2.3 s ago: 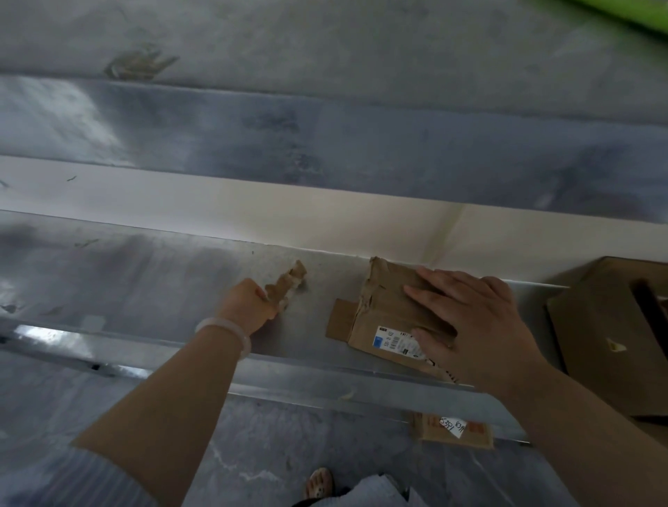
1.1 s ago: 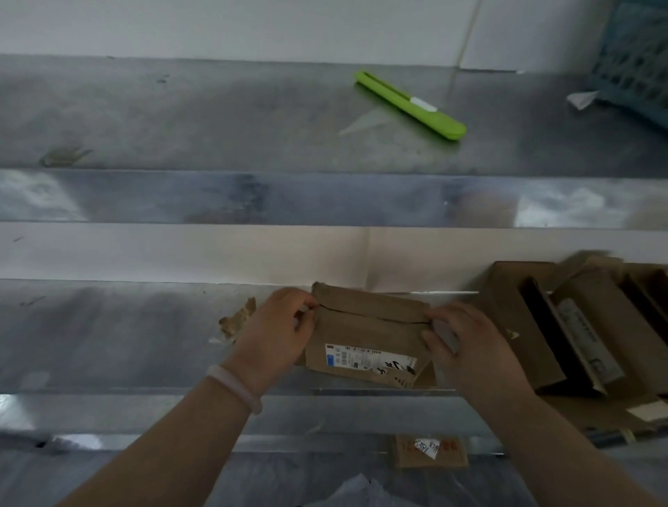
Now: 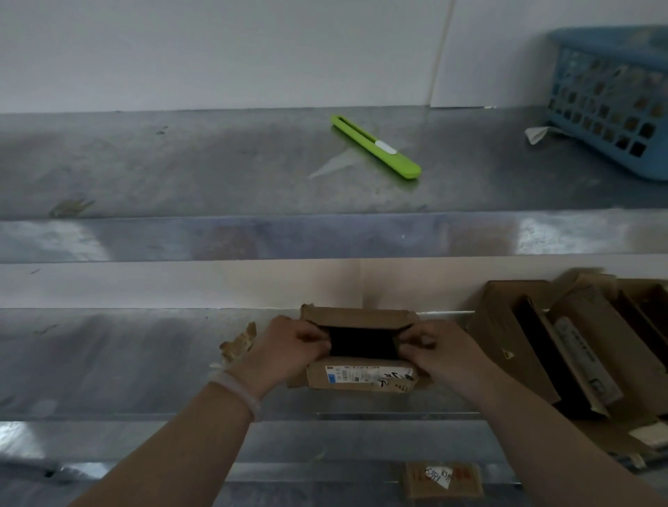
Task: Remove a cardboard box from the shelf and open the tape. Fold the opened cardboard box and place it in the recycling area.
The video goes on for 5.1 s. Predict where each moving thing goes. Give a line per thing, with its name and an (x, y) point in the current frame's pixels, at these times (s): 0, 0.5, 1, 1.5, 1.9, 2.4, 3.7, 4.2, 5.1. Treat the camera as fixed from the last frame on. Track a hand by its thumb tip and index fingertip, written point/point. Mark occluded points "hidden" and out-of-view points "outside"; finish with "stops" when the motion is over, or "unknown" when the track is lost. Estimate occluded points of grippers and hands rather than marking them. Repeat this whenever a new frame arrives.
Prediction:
small cardboard box with white label: (363, 349) (364, 338) (375, 367) (372, 373) (372, 372) (368, 397) outside outside outside
left hand: (330, 336)/(327, 340) (339, 340)/(323, 300) (305, 421)/(338, 371) (352, 412)/(337, 373) (342, 385)/(338, 360) (327, 423)/(295, 414) outside outside outside
right hand: (400, 342)/(400, 342) (393, 344)/(408, 310) (443, 362)/(427, 359) (418, 404)/(413, 369) (413, 390)/(419, 368) (414, 408)/(430, 403) outside outside outside

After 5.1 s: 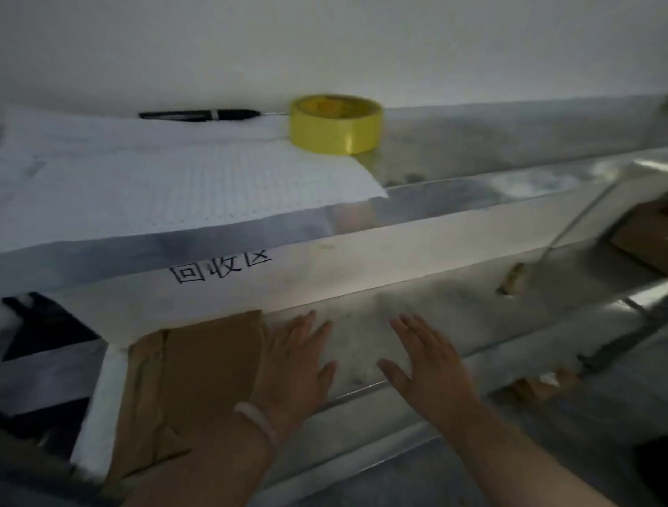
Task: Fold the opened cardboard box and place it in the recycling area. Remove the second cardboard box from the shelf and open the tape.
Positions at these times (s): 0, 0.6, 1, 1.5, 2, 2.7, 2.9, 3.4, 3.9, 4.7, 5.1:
cardboard box with small yellow sticker: (642, 235) (642, 235) (642, 235) (642, 235) (642, 235) (632, 249) (635, 249) (631, 244) (603, 266) (594, 268) (594, 266)
clear packing tape piece: hidden hidden hidden hidden hidden hidden hidden hidden outside outside (659, 235)
left hand: (333, 364)/(326, 330) outside outside outside outside outside outside outside/(628, 219) (634, 267)/(630, 260) (623, 269)/(637, 270) (611, 243)/(598, 236)
right hand: (378, 352)/(391, 332) outside outside outside outside outside outside outside (663, 266)/(638, 253) (648, 267)/(624, 255) (648, 266)/(625, 255)

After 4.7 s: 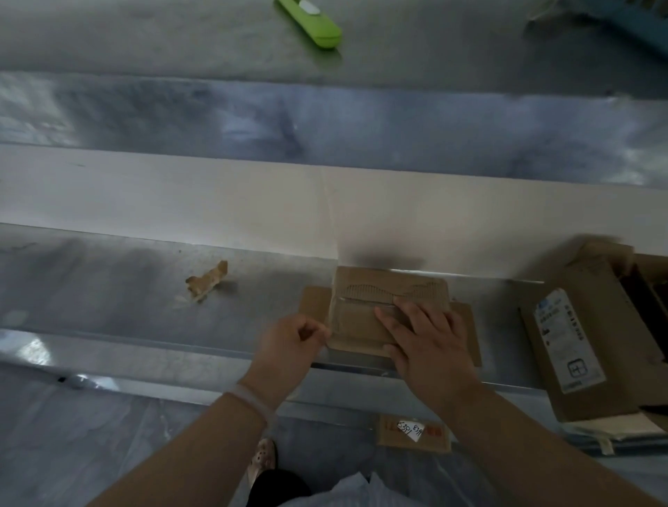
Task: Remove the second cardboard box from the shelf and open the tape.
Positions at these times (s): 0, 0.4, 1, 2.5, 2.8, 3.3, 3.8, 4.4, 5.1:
clear packing tape piece: (360, 304) (327, 295) (336, 294) (339, 296) (335, 296) (340, 285) (339, 284) (358, 274) (340, 291)
left hand: (326, 328)/(323, 339) (318, 282)/(311, 265) (326, 290)/(332, 290) (332, 289)/(335, 291) (317, 310)/(326, 297) (329, 280)/(325, 285) (322, 286)/(330, 269) (337, 267)/(339, 272) (329, 287)/(339, 273)

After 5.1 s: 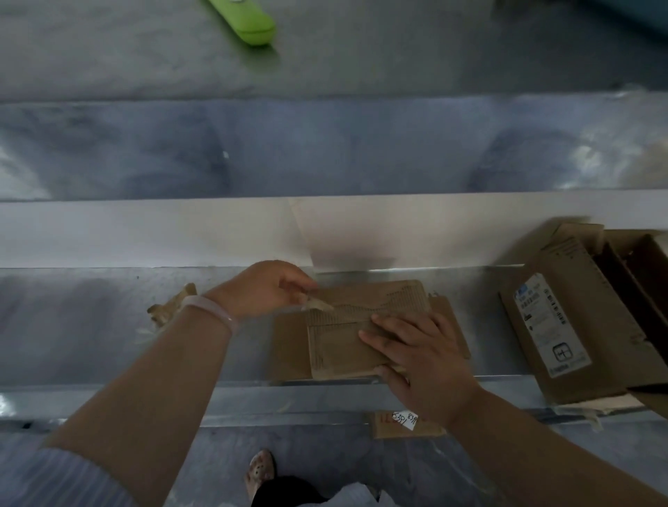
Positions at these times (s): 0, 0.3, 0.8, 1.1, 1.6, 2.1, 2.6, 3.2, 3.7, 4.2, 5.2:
cardboard box with small yellow sticker: (366, 329) (366, 330) (367, 330) (370, 332) (367, 336) (372, 331) (369, 333) (372, 332) (377, 332) (375, 335) (377, 340)
clear packing tape piece: (317, 303) (323, 300) (336, 316) (353, 313) (365, 325) (433, 303) (394, 311) (403, 313) (403, 313) (411, 323) (399, 323)
left hand: (305, 300)/(315, 283) (306, 294)/(313, 281) (335, 286)/(341, 286) (351, 294)/(359, 288) (346, 322)/(360, 294) (384, 339)/(373, 301) (384, 344)/(374, 305) (392, 344)/(373, 301) (400, 346)/(375, 300) (394, 346)/(380, 302) (395, 363)/(380, 310)
right hand: (378, 367)/(365, 331) (377, 366)/(368, 320) (375, 367)/(372, 328) (370, 363)/(377, 321) (366, 311)/(377, 317) (465, 277)/(469, 273) (400, 305)/(394, 300) (450, 324)/(439, 311) (438, 360)/(444, 361) (453, 351)/(456, 363) (442, 320)/(431, 315)

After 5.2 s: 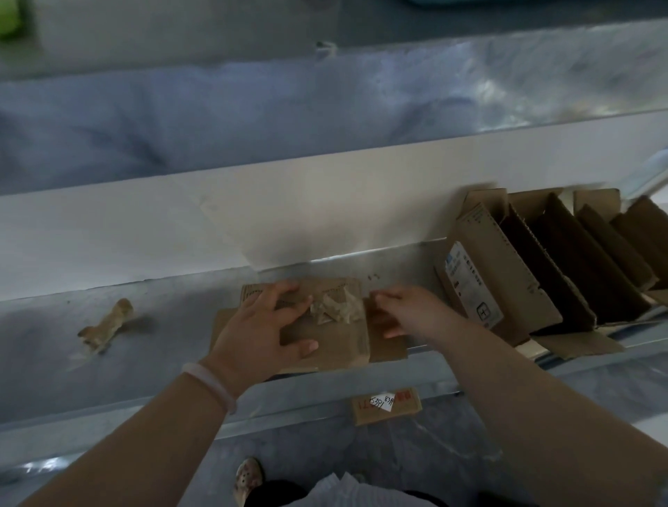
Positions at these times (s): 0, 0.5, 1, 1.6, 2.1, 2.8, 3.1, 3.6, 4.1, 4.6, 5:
clear packing tape piece: (337, 307) (336, 314) (338, 308) (342, 308) (336, 310) (331, 310) (344, 299) (371, 307) (364, 300) (376, 302) (371, 299)
right hand: (375, 298)/(367, 295) (365, 287)/(361, 291) (361, 274)/(361, 283) (359, 304)/(365, 279) (357, 311)/(362, 316) (317, 326)/(323, 300) (340, 297)/(342, 296) (370, 302)/(370, 294) (357, 305)/(364, 288) (375, 301)/(375, 301) (373, 291)/(366, 289)

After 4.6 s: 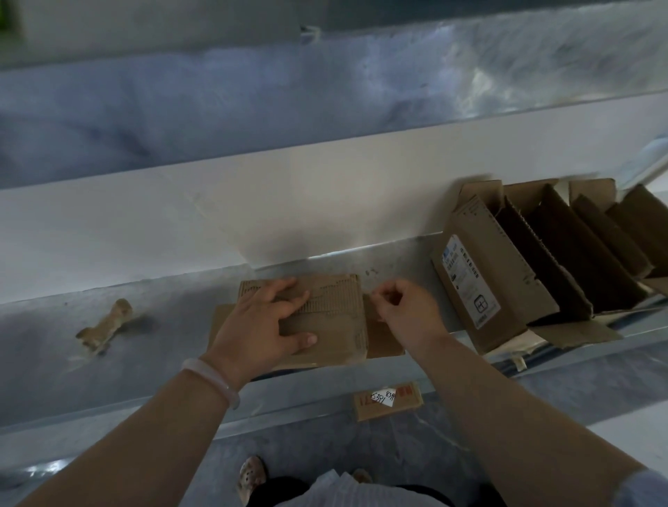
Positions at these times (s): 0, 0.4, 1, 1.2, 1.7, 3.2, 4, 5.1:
cardboard box with small yellow sticker: (305, 323) (305, 322) (305, 322) (305, 322) (304, 322) (292, 321) (289, 309) (290, 321)
clear packing tape piece: (374, 297) (368, 294) (381, 255) (364, 249) (399, 238) (409, 254) stops
left hand: (319, 334)/(310, 286) (321, 335)/(310, 286) (323, 336)/(312, 285) (318, 334)/(312, 285) (317, 334)/(311, 282) (233, 316)/(248, 330) (281, 334)/(248, 276) (221, 384)/(257, 342)
right hand: (373, 296)/(373, 296) (371, 286)/(363, 284) (369, 264)/(387, 250) (367, 259)/(369, 236) (414, 237)/(409, 239) (345, 301)/(338, 317) (307, 329)/(332, 263) (352, 300)/(370, 266)

